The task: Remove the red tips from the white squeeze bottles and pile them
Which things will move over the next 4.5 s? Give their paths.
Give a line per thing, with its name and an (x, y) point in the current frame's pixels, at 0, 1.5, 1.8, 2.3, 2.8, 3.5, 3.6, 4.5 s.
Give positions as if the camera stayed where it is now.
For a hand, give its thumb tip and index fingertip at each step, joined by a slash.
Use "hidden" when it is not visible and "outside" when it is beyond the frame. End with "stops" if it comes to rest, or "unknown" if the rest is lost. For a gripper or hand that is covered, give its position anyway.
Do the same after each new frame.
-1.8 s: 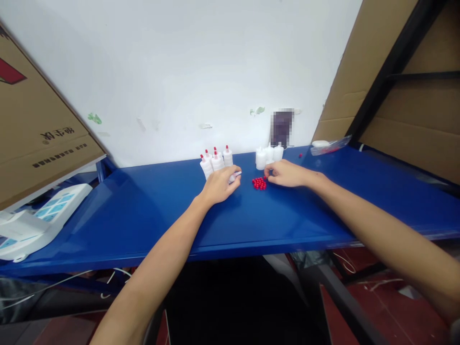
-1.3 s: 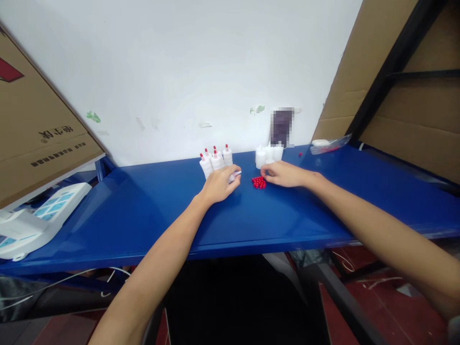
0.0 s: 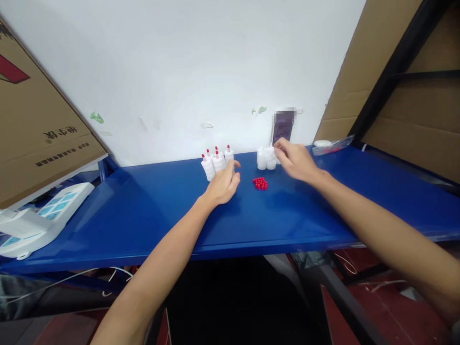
left hand: (239, 174)/(242, 168) (245, 179)/(247, 176) (245, 180)/(246, 177) (245, 180)/(245, 178) (245, 180)/(246, 178) (246, 181)/(246, 178) (247, 181)/(247, 177) (246, 181)/(247, 165)
right hand: (274, 151)/(271, 154) (260, 167)/(265, 173) (268, 181)/(272, 180) (272, 181)/(271, 183) (269, 181)/(270, 184) (269, 179)/(270, 182) (265, 174)/(266, 178) (274, 152)/(270, 156)

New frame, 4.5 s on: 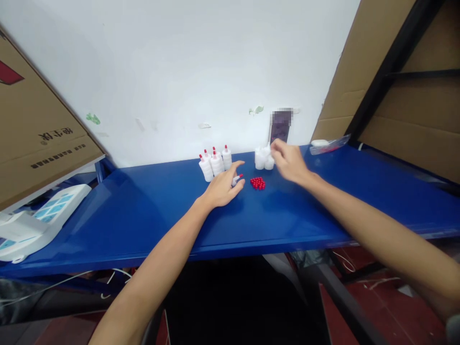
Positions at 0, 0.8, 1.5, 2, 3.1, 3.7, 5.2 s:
white squeeze bottle: (235, 181) (237, 179) (239, 181) (237, 179) (236, 181) (237, 181) (215, 163)
left hand: (244, 181)/(245, 165) (243, 179)/(246, 178) (250, 185)/(246, 179) (246, 180)/(246, 177) (246, 183)/(246, 180) (247, 183)/(245, 180) (219, 162)/(209, 149)
right hand: (272, 152)/(268, 156) (275, 150)/(275, 151) (251, 169)/(255, 171) (260, 168)/(267, 174) (269, 182)/(270, 184) (266, 182)/(268, 184) (277, 144)/(275, 144)

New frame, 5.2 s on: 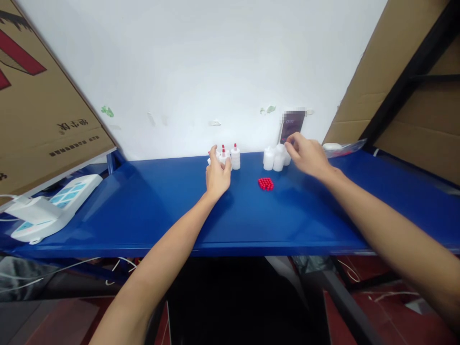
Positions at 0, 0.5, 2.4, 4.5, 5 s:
white squeeze bottle: (223, 161) (225, 162) (244, 179) hidden hidden
red bottle tip: (224, 151) (225, 152) (253, 169) (275, 172) (267, 173)
left hand: (228, 160)/(218, 147) (229, 164)/(225, 153) (250, 181)/(253, 174) unknown
right hand: (288, 145)/(286, 144) (284, 150)/(285, 148) (334, 268)/(304, 265) (276, 175)/(271, 175) (276, 176)/(265, 174)

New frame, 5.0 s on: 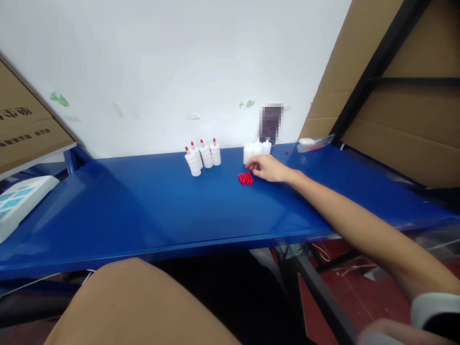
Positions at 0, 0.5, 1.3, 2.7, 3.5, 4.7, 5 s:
white squeeze bottle: hidden (261, 166) (229, 169) (229, 170) (237, 174) (224, 168) (223, 167)
red bottle tip: hidden hidden hidden (237, 163) (243, 167) (252, 169) (251, 169)

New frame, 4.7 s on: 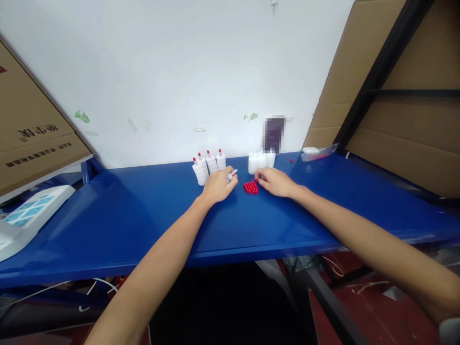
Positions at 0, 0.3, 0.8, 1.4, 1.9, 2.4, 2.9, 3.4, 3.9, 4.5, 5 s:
white squeeze bottle: (229, 177) (228, 176) (228, 176) (228, 176) (228, 176) (229, 175) (229, 176) (240, 179) (238, 184) stops
left hand: (236, 176)/(235, 178) (235, 175)/(234, 177) (235, 174)/(234, 177) (235, 175)/(234, 177) (235, 175)/(233, 177) (235, 175)/(234, 177) (235, 175)/(234, 178) (245, 181)/(245, 176) (242, 182)/(248, 172) (240, 190)/(249, 181) (240, 189)/(248, 180)
right hand: (261, 180)/(257, 181) (259, 181)/(255, 182) (257, 180)/(254, 183) (259, 179)/(251, 180) (259, 181)/(248, 183) (252, 184)/(243, 185) (251, 186)/(244, 187) (248, 175)/(249, 182) (276, 152)/(276, 159) (273, 161)/(274, 164) (269, 161)/(269, 166)

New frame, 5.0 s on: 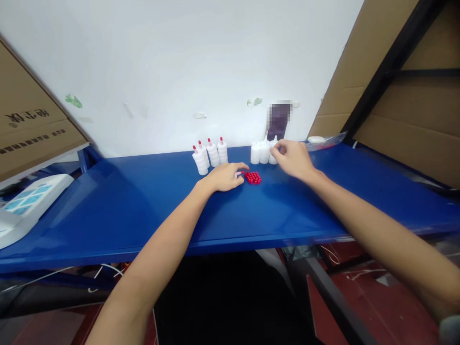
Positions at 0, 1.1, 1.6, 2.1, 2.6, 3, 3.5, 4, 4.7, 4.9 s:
left hand: (241, 179)/(249, 170) (242, 172)/(247, 158) (243, 168)/(244, 170) (236, 171)/(240, 171) (237, 173)/(243, 171) (238, 173)/(245, 170) (237, 173)/(244, 171) (241, 172)/(246, 168) (230, 155)/(232, 166) (233, 158)/(236, 161)
right hand: (272, 150)/(272, 155) (252, 165)/(253, 170) (253, 155)/(261, 167) (262, 164)/(256, 165) (261, 169)/(256, 168) (258, 170)/(253, 171) (261, 169)/(248, 174) (250, 168)/(251, 173) (284, 144)/(285, 149) (281, 148)/(281, 151)

